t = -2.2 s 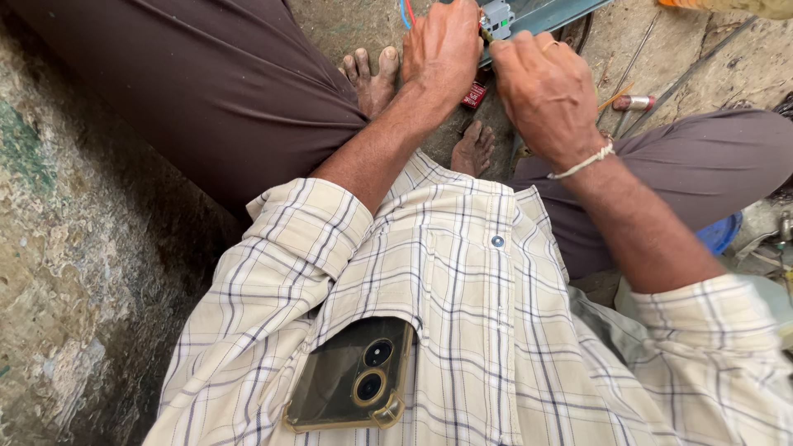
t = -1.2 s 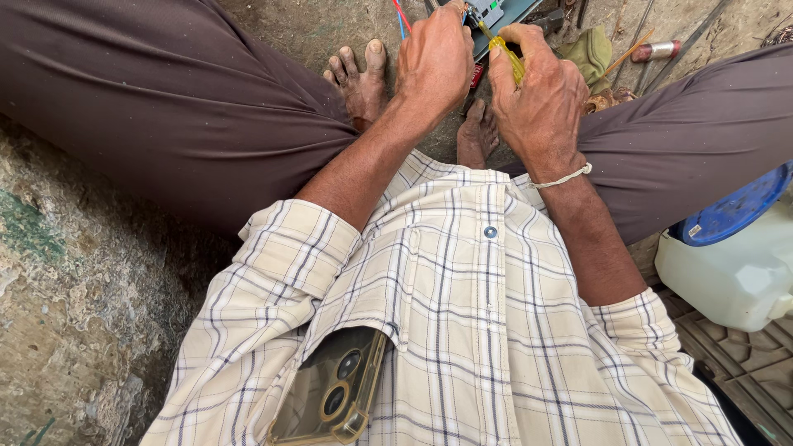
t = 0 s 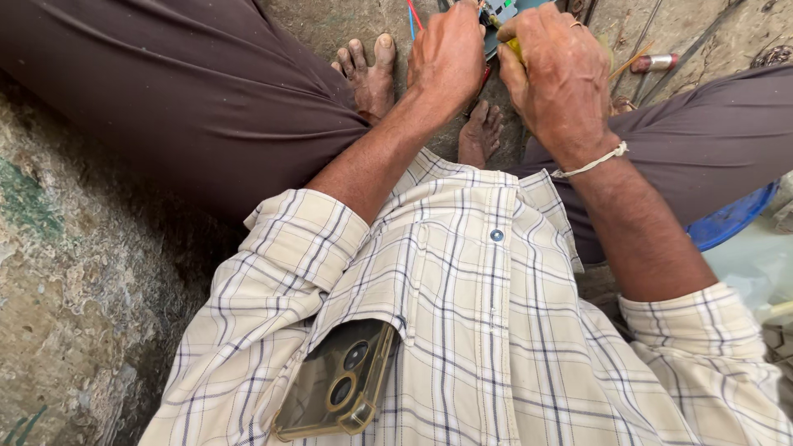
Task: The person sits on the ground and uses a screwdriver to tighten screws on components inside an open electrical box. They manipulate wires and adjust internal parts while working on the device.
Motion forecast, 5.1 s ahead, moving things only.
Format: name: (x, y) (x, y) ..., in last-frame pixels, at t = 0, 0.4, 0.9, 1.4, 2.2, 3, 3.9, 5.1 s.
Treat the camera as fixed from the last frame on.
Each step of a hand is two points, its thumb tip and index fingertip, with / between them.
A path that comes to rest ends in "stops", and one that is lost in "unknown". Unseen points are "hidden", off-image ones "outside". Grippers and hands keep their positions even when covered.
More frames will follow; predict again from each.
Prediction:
yellow-handled screwdriver: (511, 43) (515, 37) (515, 36) (521, 43) (521, 35) outside outside outside
grey-blue metal box cover with switch block: (511, 7) (504, 21) (516, 11) outside outside outside outside outside
blue wire: (411, 22) (411, 19) (413, 10) outside (415, 0) outside outside outside
red wire: (415, 14) (414, 13) (414, 8) outside outside outside outside outside
left hand: (482, 31)/(470, 27) (480, 31)/(466, 22) (477, 26)/(470, 17) (478, 31)/outside (476, 29)/outside (485, 5)/outside outside outside
right hand: (500, 48)/(517, 32) (512, 57)/(525, 33) (507, 54)/(527, 32) (515, 57)/(531, 27) (510, 53)/(529, 31) outside outside outside

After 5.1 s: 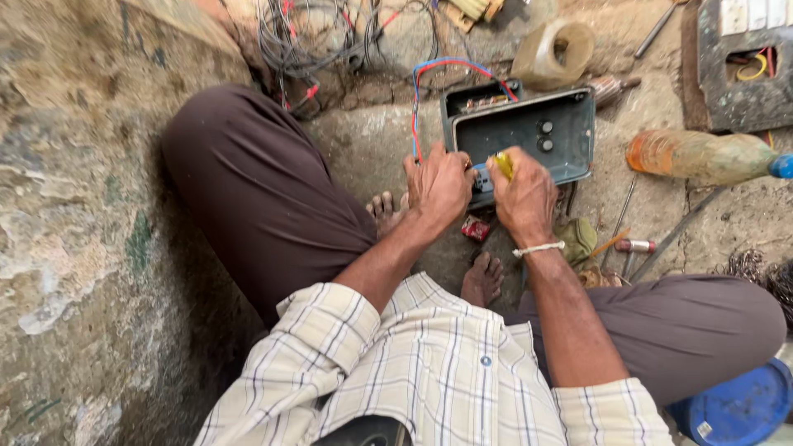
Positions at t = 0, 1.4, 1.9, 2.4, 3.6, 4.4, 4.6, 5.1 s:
yellow-handled screwdriver: (503, 165) (512, 212) (512, 210) (512, 210) (498, 182) (509, 167) (518, 162) (529, 166)
grey-blue metal box cover with switch block: (523, 144) (519, 168) (519, 166) (517, 167) (529, 171) (527, 171) (513, 166) (521, 179)
blue wire: (415, 84) (412, 153) (413, 148) (412, 151) (416, 149) (479, 164) (467, 152) (479, 144)
red wire: (420, 77) (432, 138) (439, 132) (439, 131) (444, 119) (418, 138) (444, 148) (451, 135)
left hand: (475, 174)/(469, 169) (458, 186)/(455, 184) (461, 184)/(456, 186) (458, 188)/(458, 183) (459, 177)/(459, 171) (472, 167)/(471, 150) (468, 164)/(436, 144) (477, 175)/(474, 152)
right hand: (489, 159)/(504, 163) (496, 200)/(509, 208) (497, 199)/(509, 207) (494, 201)/(510, 208) (488, 176)/(490, 170) (488, 167)/(492, 169) (493, 163)/(495, 166) (505, 162)/(507, 166)

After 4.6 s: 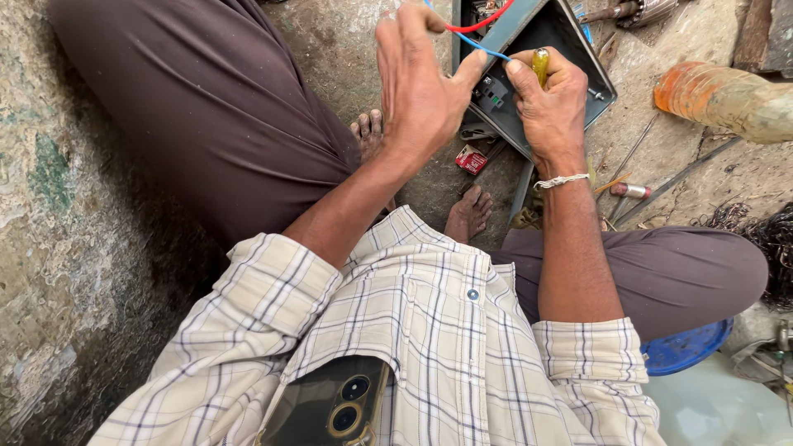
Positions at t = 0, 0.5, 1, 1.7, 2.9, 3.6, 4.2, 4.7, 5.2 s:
yellow-handled screwdriver: (540, 67) (551, 73) (547, 75) (519, 81) (504, 71) (534, 68) (535, 60) stops
grey-blue metal box cover with switch block: (535, 72) (536, 91) (510, 100) (498, 105) (495, 104) (502, 105) (504, 106) (500, 101) (502, 99)
blue wire: (477, 45) (494, 36) (500, 33) (495, 36) (479, 27) (520, 23) (544, 14) outside outside
red wire: (477, 26) (552, 21) stops
left hand: (477, 63)/(440, 28) (484, 80)/(485, 46) (486, 42)/(488, 22) (503, 36)/(491, 31) (456, 83)/(444, 23) (460, 96)/(445, 27) stops
right hand: (509, 64)/(509, 69) (523, 66)/(523, 71) (522, 64)/(518, 69) (493, 75)/(494, 73) (485, 69)/(496, 57) (511, 58)/(515, 55) (512, 42)/(515, 57) (519, 35)/(522, 54) (522, 34)/(522, 51)

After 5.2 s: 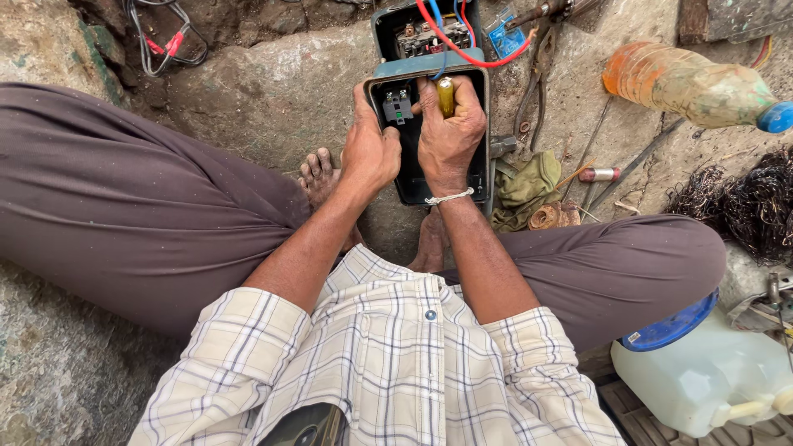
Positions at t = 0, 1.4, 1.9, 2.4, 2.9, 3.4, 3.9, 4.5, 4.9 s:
yellow-handled screwdriver: (446, 97) (438, 106) (435, 105) (438, 106) (435, 136) (424, 152) (410, 145) (403, 143) (394, 137)
left hand: (388, 133)/(358, 75) (389, 135)/(362, 80) (392, 135)/(362, 83) (399, 133)/(365, 83) (405, 128)/(355, 79) (404, 114)/(365, 97) stops
right hand: (422, 80)/(428, 94) (415, 88)/(425, 99) (415, 90)/(427, 101) (416, 93)/(429, 100) (425, 127)/(431, 122) (423, 156)/(450, 149) (404, 151)/(411, 138) (393, 140)/(406, 134) (391, 147)/(393, 119)

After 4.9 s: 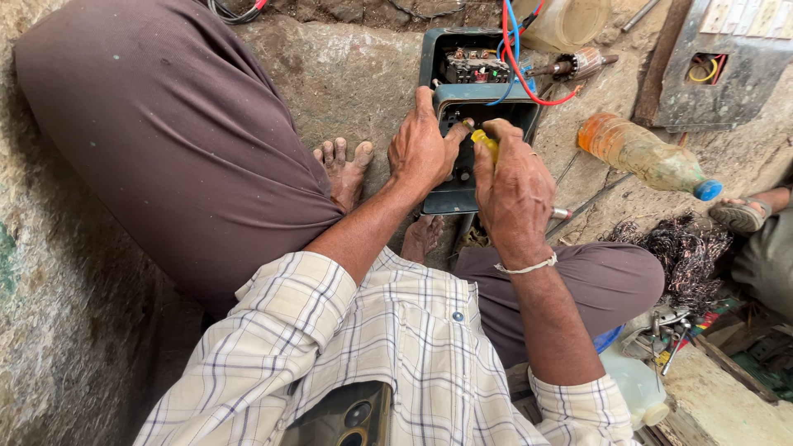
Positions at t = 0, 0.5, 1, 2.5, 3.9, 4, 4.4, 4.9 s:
yellow-handled screwdriver: (484, 141) (480, 144) (494, 147) (490, 126) (499, 127) (500, 128) (501, 127) (506, 122)
blue wire: (515, 55) (515, 55) (515, 55) (504, 72) (525, 75) (525, 76) (521, 81) (514, 89)
left hand: (470, 124)/(429, 99) (468, 122)/(427, 98) (470, 129)/(428, 100) (457, 147)/(428, 106) (464, 144)/(432, 96) (464, 142)/(432, 95) (464, 144)/(441, 86) (464, 136)/(467, 106)
right hand: (476, 149)/(491, 125) (470, 154)/(487, 130) (484, 149)/(495, 139) (465, 110)/(469, 124) (479, 111)/(479, 116) (478, 112)/(479, 116) (483, 112)/(479, 120) (493, 108)/(484, 117)

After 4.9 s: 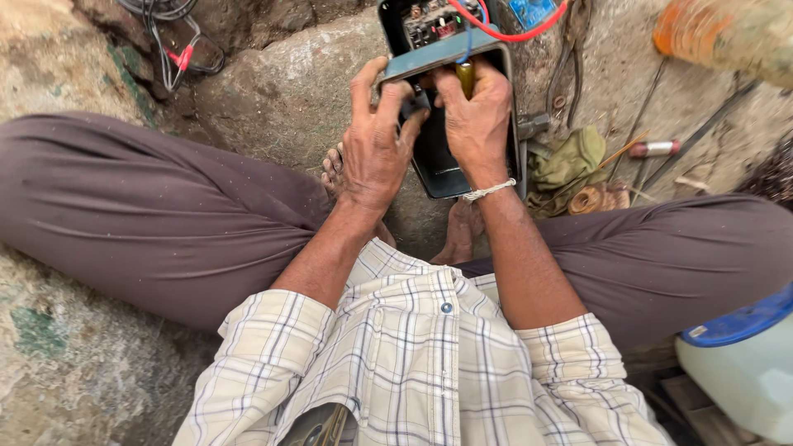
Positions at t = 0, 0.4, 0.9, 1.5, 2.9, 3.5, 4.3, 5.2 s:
yellow-handled screwdriver: (465, 78) (457, 75) (452, 74) (455, 86) (458, 86) (465, 81) (468, 80) (430, 81)
grey-blue metal box cover with switch block: (451, 118) (454, 113) (450, 107) (441, 110) (440, 113) (441, 111) (442, 112) (434, 114)
blue wire: (468, 31) (450, 35) (437, 29) (374, 60) stops
left hand: (422, 112)/(403, 83) (421, 110)/(409, 74) (420, 107)/(407, 68) (413, 106)/(394, 63) (415, 105)/(394, 64) (415, 104)/(396, 69) (414, 103)/(395, 69) (409, 106)/(387, 68)
right hand: (439, 69)/(439, 81) (432, 63)/(436, 68) (427, 64)/(431, 68) (439, 76)/(439, 91) (438, 88)/(459, 69) (440, 81)/(461, 67) (447, 77)/(462, 65) (407, 79)/(422, 77)

